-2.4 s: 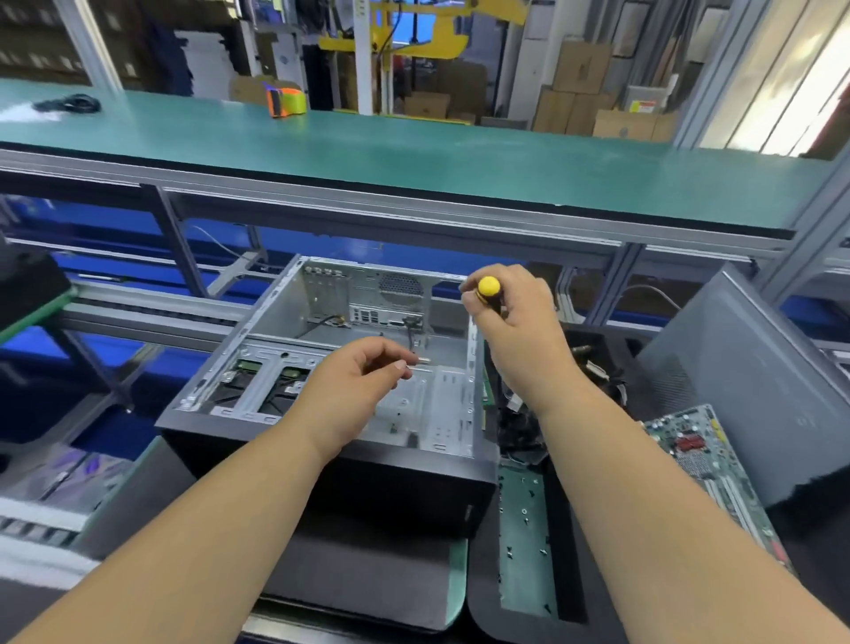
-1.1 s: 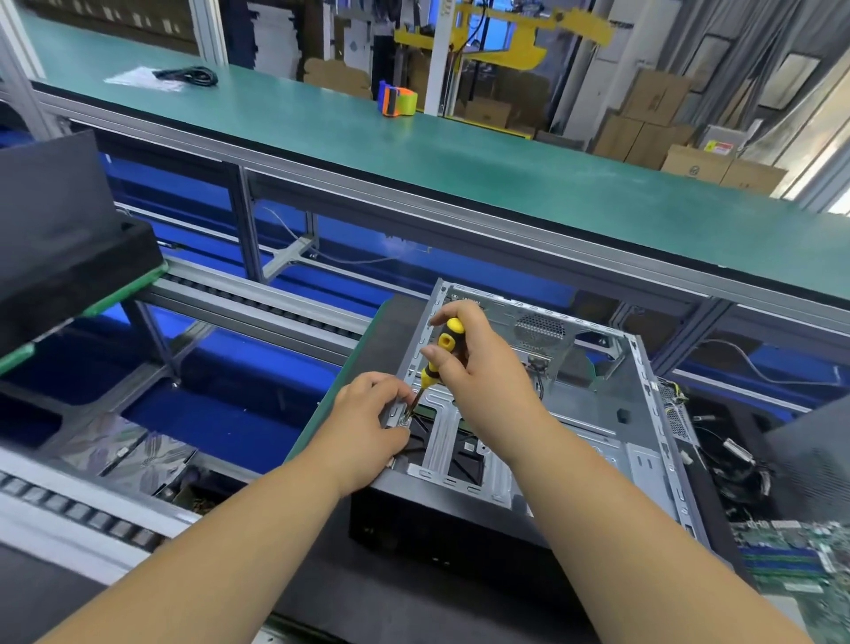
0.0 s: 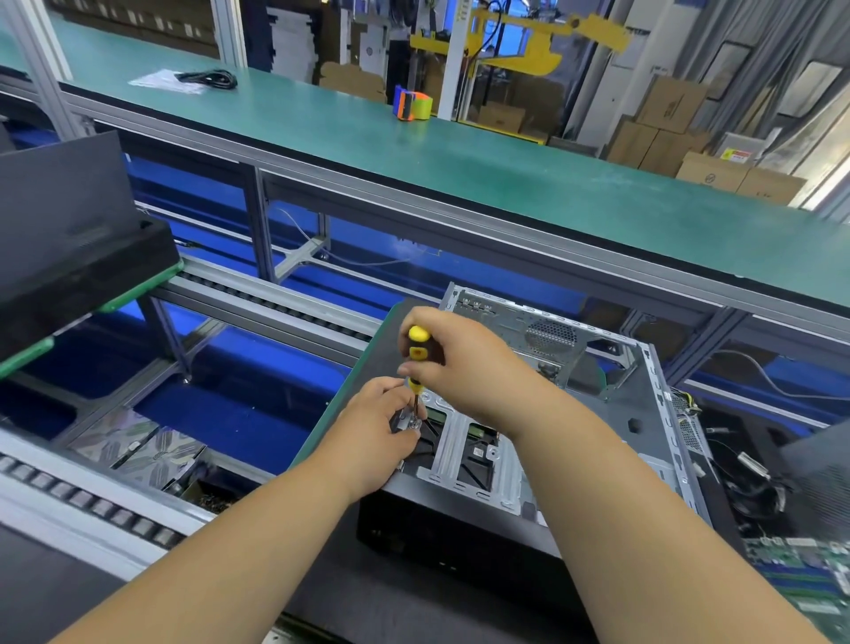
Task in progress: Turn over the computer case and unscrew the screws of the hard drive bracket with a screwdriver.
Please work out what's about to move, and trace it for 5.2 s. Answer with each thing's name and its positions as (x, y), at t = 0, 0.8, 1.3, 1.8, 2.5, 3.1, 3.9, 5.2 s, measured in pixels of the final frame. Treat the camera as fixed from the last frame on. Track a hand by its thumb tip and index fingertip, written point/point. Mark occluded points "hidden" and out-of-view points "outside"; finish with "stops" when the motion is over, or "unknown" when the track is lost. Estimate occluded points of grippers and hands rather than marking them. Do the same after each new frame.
yellow and black screwdriver: (417, 372) (435, 363) (433, 375) (435, 379) (434, 364) (435, 363) (438, 365) (431, 369)
left hand: (417, 430)/(426, 416) (435, 381)/(444, 371) (439, 385)/(446, 368) (434, 369)/(446, 358) (447, 372)/(457, 364) (448, 384)/(436, 374) (448, 385)/(447, 364) (424, 430)/(423, 405)
right hand: (401, 366)/(403, 352) (428, 357)/(419, 337) (440, 323)/(441, 325) (422, 319)/(434, 314) (430, 338)/(429, 338) (424, 325)/(441, 324) (419, 334)/(441, 329) (430, 344)/(434, 332)

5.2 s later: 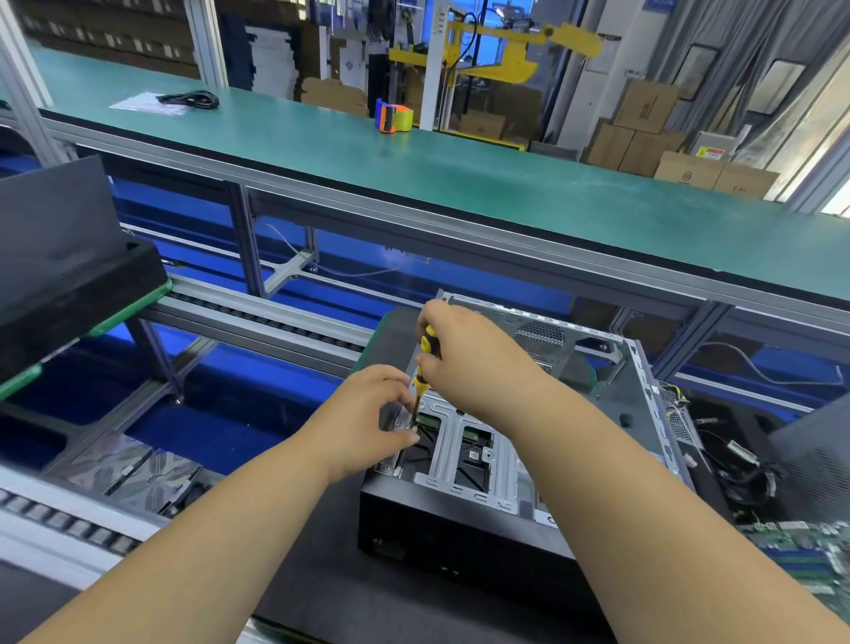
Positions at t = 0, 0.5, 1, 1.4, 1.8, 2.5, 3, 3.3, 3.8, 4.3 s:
yellow and black screwdriver: (422, 376) (423, 377) (427, 381) (422, 382) (425, 380) (426, 380) (423, 383) (433, 381) (446, 375) (448, 379)
right hand: (421, 351)/(424, 339) (413, 345)/(424, 339) (406, 335)/(425, 344) (426, 350)/(417, 344) (411, 334)/(427, 342) (413, 336)/(425, 337) (415, 345)/(426, 343) (424, 346)/(432, 340) (443, 341)/(445, 331) (443, 352)/(447, 345)

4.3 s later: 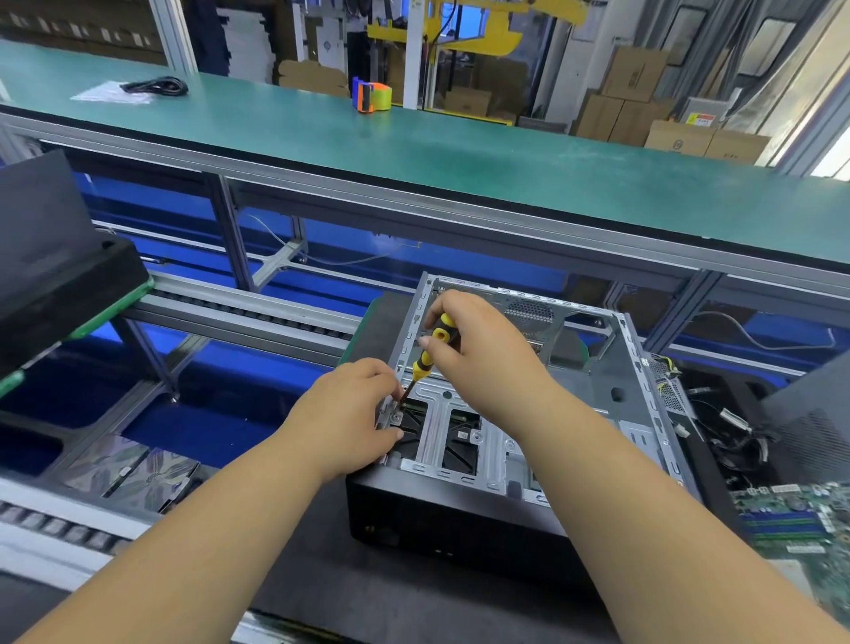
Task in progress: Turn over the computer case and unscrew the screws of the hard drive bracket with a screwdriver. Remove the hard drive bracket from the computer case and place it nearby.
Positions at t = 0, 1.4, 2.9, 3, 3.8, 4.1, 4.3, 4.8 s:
yellow and black screwdriver: (424, 363) (798, 382) (753, 556) (749, 558) (758, 567) stops
left hand: (405, 428)/(404, 392) (630, 431)/(643, 441) (737, 504)/(747, 509) (738, 505)/(748, 510) (716, 484)/(721, 481) (577, 428)/(586, 409) (485, 397)/(492, 375) (420, 392)/(442, 352)
right hand: (422, 335)/(426, 327) (810, 350)/(827, 358) (754, 570)/(763, 552) (751, 574)/(759, 554) (756, 470)/(770, 466) (653, 369)/(654, 362) (555, 353)/(554, 354) (456, 362)/(457, 368)

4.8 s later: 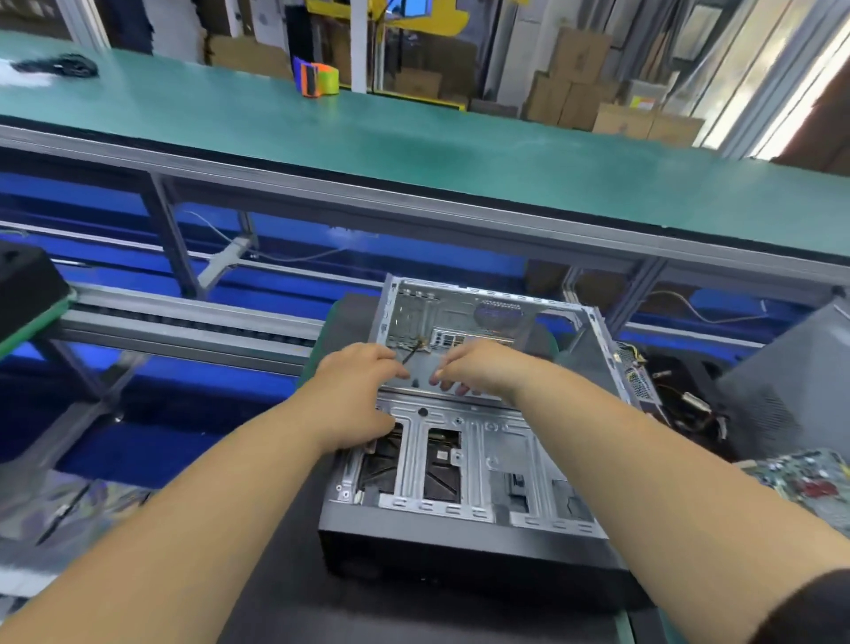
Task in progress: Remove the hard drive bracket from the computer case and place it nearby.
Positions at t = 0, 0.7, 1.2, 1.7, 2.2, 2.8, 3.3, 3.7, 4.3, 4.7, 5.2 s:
black hard drive with green circuit board: (414, 463) (419, 453) (436, 361) (471, 301) (645, 338) (737, 468) (668, 473) (653, 459) (652, 451) stops
left hand: (394, 413)/(414, 366) (411, 371)/(417, 355) (416, 357)/(419, 318) (422, 303)/(424, 293) (551, 321)/(564, 334) (627, 396)/(641, 397) (626, 422)/(645, 426) (625, 426)/(646, 429) (595, 424)/(612, 423) (470, 378)/(482, 371) (394, 376)/(359, 364)
right hand: (430, 374)/(430, 380) (436, 400)/(425, 399) (454, 348)/(440, 347) (513, 290)/(496, 281) (678, 317)/(670, 315) (727, 442)/(749, 457) (671, 464)/(682, 461) (657, 442)/(670, 446) (664, 405)/(662, 395) (602, 388)/(610, 393) (600, 400)/(621, 407)

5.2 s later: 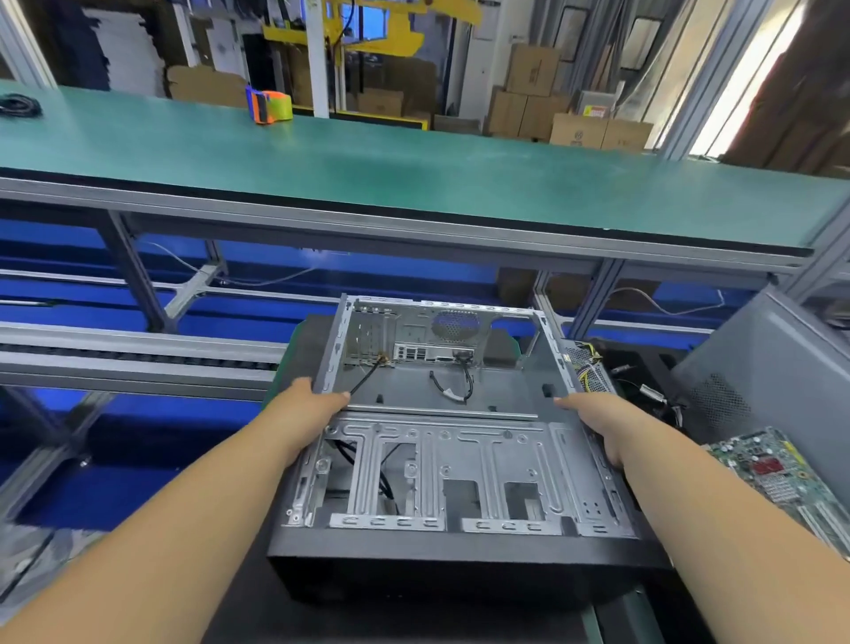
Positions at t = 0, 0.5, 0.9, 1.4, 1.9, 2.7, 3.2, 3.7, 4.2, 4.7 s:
yellow and black screwdriver: (683, 528) (683, 528) (683, 528) (683, 528) (683, 528) (683, 528) (683, 528) (683, 528) (677, 522) (617, 577)
open metal computer case: (452, 436) (450, 422) (434, 307) (429, 298) (426, 327) (419, 307) (418, 287) (420, 310) stops
left hand: (348, 394)/(315, 384) (324, 391)/(318, 391) (307, 313)/(311, 288) (307, 333)/(284, 283) (301, 377)/(280, 342) (298, 376)/(290, 356) (305, 358)/(298, 347) (359, 421)/(361, 410) (495, 517)/(515, 513) (621, 594)/(609, 586)
right hand: (552, 399)/(576, 404) (569, 408)/(570, 412) (547, 326)/(540, 313) (521, 350)/(530, 317) (522, 386)/(528, 363) (507, 424)/(516, 409) (504, 410)/(511, 391) (600, 472)/(600, 458) (681, 544)/(699, 546) (613, 610)/(620, 607)

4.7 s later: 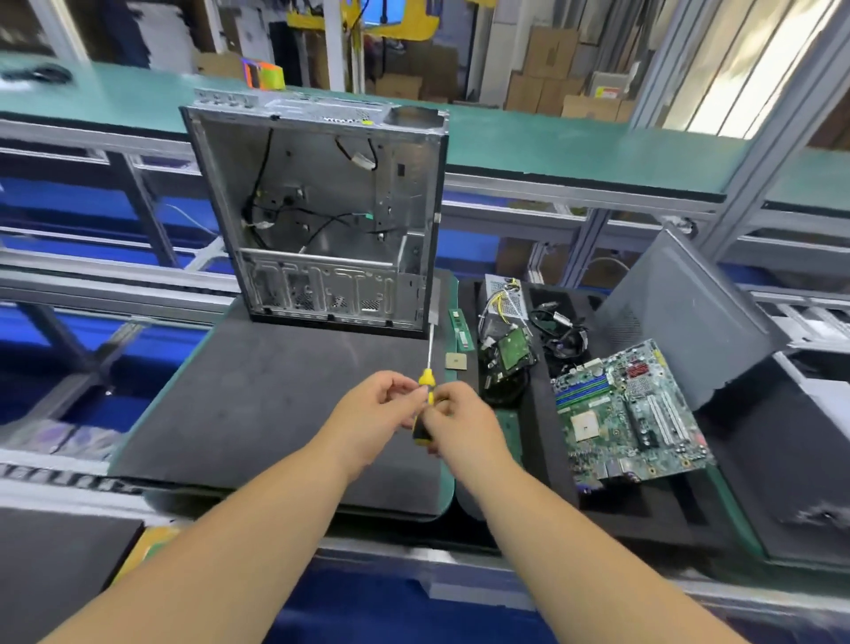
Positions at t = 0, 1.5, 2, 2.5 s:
yellow and black screwdriver: (426, 384) outside outside outside
left hand: (421, 389)/(419, 389) outside (122, 572)/(142, 524) (154, 577)/(168, 529)
right hand: (422, 407)/(427, 404) (116, 545)/(118, 528) (264, 501)/(260, 488) (343, 493)/(335, 481)

